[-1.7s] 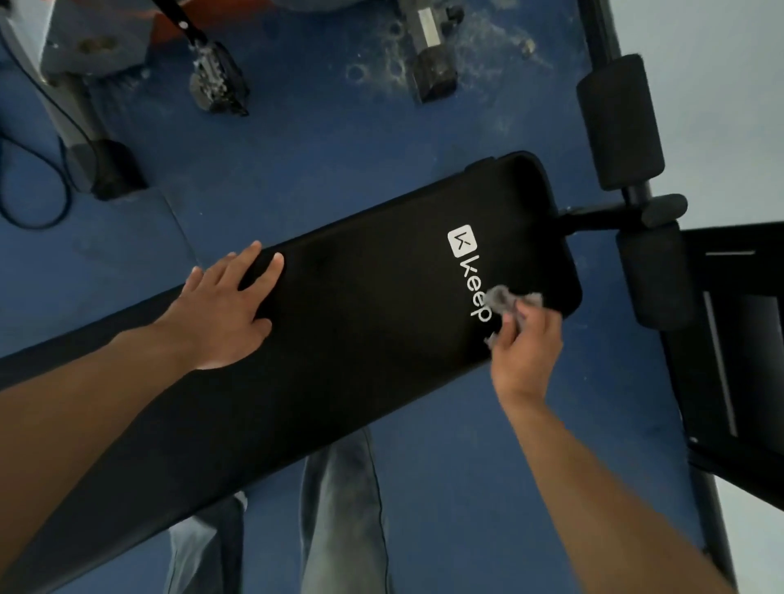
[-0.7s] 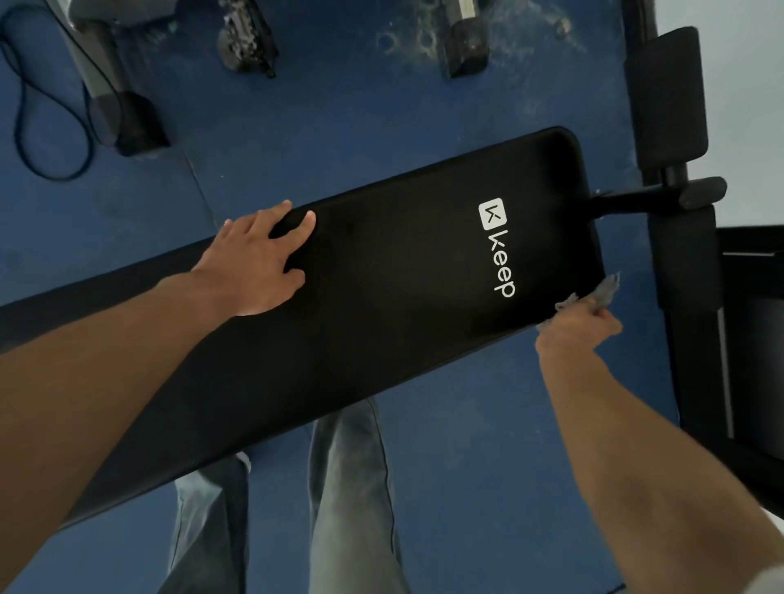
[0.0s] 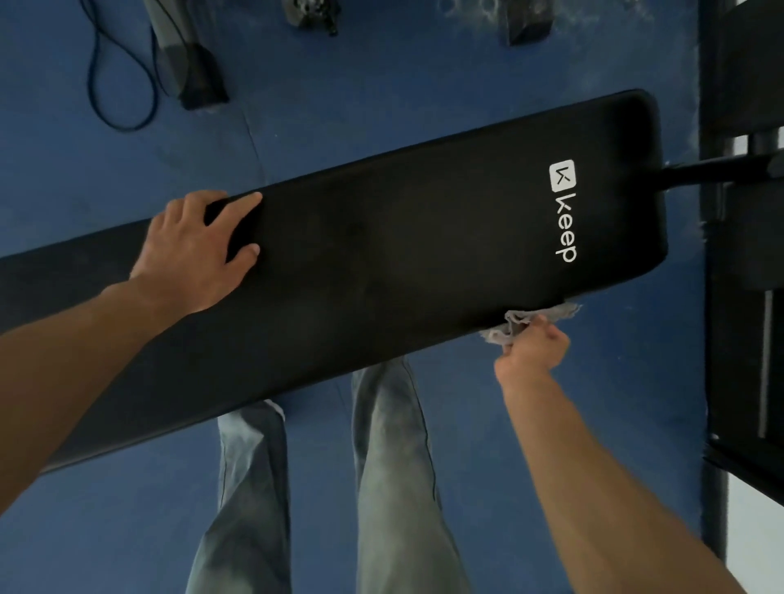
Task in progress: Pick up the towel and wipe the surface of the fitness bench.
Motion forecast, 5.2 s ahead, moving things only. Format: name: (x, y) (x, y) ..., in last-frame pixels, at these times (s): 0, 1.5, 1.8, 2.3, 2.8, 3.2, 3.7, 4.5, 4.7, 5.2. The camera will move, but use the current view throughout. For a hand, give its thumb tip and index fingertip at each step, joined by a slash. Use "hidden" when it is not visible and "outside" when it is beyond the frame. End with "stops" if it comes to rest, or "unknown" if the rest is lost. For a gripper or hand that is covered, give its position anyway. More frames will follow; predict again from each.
small gray towel: (527, 322) (318, 391) (184, 435) (264, 403) (3, 492) outside outside outside outside (242, 373)
left hand: (256, 248)/(250, 192) outside outside outside outside outside outside outside outside (205, 391)/(146, 247)
right hand: (532, 324)/(525, 327) (301, 397)/(309, 384) (175, 441)/(185, 428) (246, 415)/(252, 404) outside/(7, 481) outside (4, 310)/outside outside outside (212, 458)/(193, 441)

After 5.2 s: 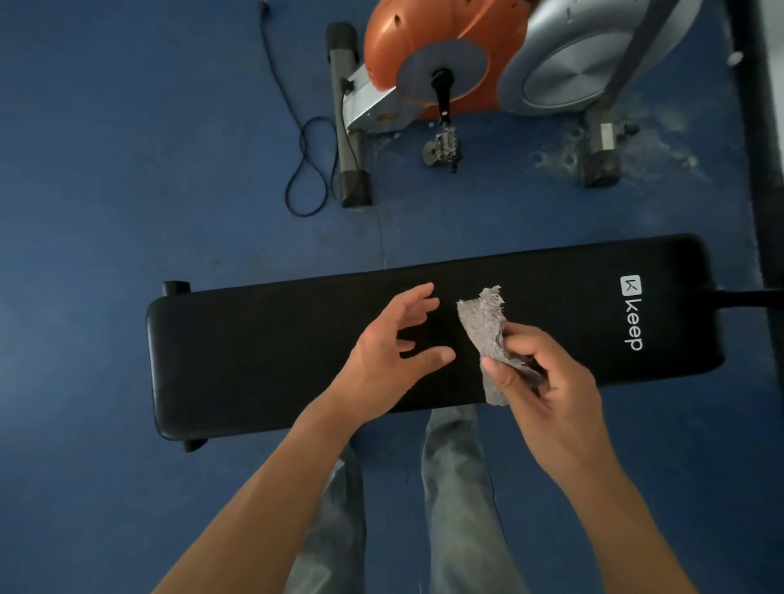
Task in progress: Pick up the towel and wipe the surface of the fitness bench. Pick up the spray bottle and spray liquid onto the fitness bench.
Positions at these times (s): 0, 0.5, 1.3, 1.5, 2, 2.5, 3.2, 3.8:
small gray towel: (490, 337) (725, 330) outside outside stops
left hand: (446, 354)/(429, 284) (551, 333)/(552, 299) (612, 344)/(610, 327) (615, 353)/(612, 333) outside/(753, 567) outside outside outside
right hand: (489, 361)/(484, 352) outside (764, 372)/(760, 361) (729, 397)/(720, 381) outside outside outside outside

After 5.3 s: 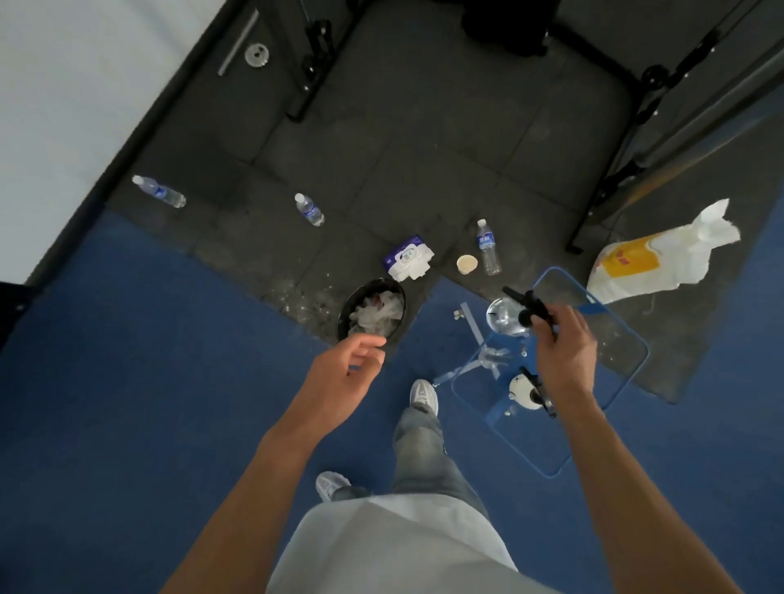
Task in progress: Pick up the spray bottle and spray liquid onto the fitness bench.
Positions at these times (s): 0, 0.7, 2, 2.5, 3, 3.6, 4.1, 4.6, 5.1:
clear spray bottle with black trigger: (512, 314) outside outside outside outside outside outside outside outside
left hand: (379, 355)/(388, 342) outside outside outside outside outside outside outside outside
right hand: (543, 321)/(543, 315) outside outside outside outside outside outside outside outside

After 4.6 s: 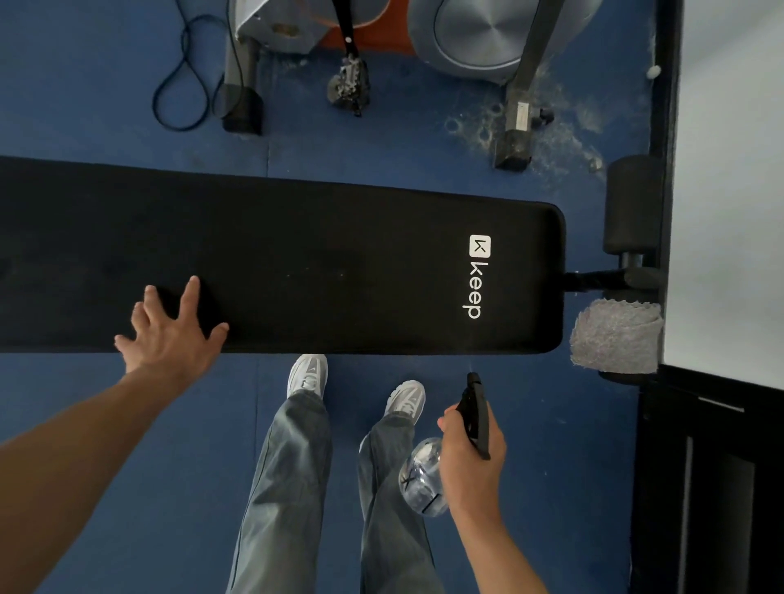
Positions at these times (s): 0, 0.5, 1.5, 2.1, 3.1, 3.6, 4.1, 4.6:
clear spray bottle with black trigger: (435, 463) (380, 443) (333, 443) (334, 435) (265, 424) (250, 402) (191, 397) (155, 388)
left hand: (224, 323)/(186, 278) (222, 325)/(185, 280) (191, 326)/(139, 280) (184, 332)/(134, 289) (121, 332)/(46, 296) (105, 331)/(24, 303) (68, 334)/outside (65, 334)/outside
right hand: (451, 413)/(451, 423) (388, 393)/(379, 386) (334, 391)/(319, 386) (347, 377)/(336, 376) (264, 379)/(248, 371) (242, 350)/(241, 365) (182, 355)/(158, 359) (136, 337)/(138, 351)

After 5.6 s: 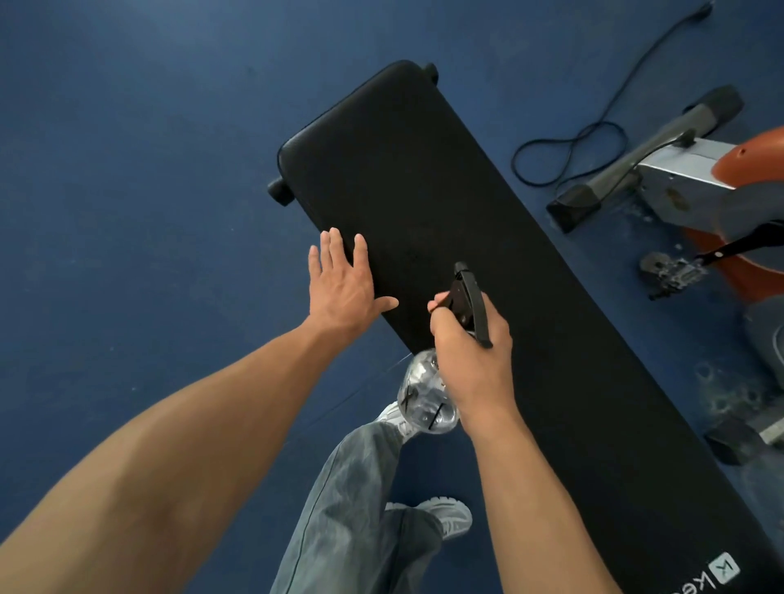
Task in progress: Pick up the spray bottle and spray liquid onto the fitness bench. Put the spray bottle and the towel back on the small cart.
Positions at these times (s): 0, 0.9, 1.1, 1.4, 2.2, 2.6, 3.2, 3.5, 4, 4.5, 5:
clear spray bottle with black trigger: (432, 377) (471, 414) (543, 483) outside outside outside hidden hidden hidden hidden hidden
left hand: (396, 296)/(354, 232) (395, 299)/(356, 234) (397, 304)/(358, 240) (481, 405)/(468, 390) outside outside unknown
right hand: (440, 306)/(433, 310) (493, 350)/(486, 352) (572, 438)/(571, 419) outside outside outside unknown

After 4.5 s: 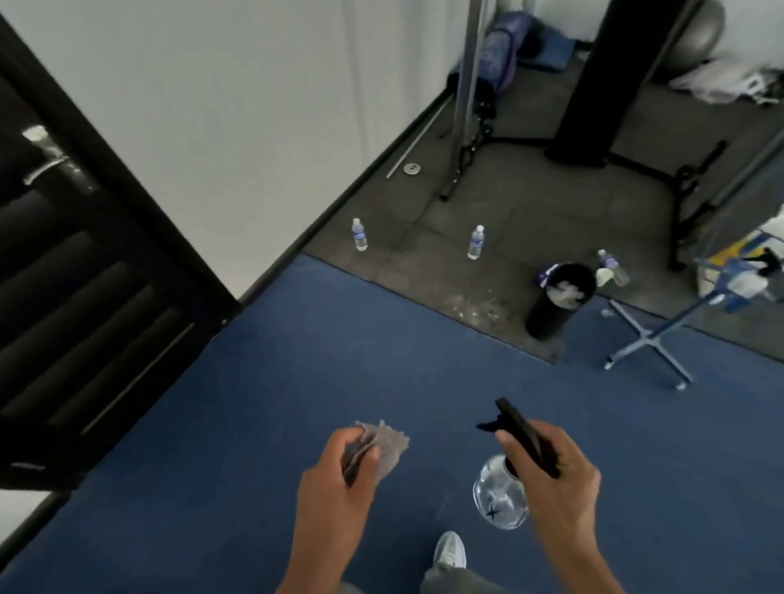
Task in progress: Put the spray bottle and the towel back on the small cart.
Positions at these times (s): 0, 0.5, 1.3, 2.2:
small gray towel: (380, 448) (654, 214) outside outside
clear spray bottle with black trigger: (503, 480) (635, 335) outside outside
left hand: (376, 450)/(375, 444) (568, 309)/(569, 302) (765, 199)/(763, 196) (712, 204)/(705, 205)
right hand: (498, 439)/(511, 437) (648, 326)/(654, 322) outside outside

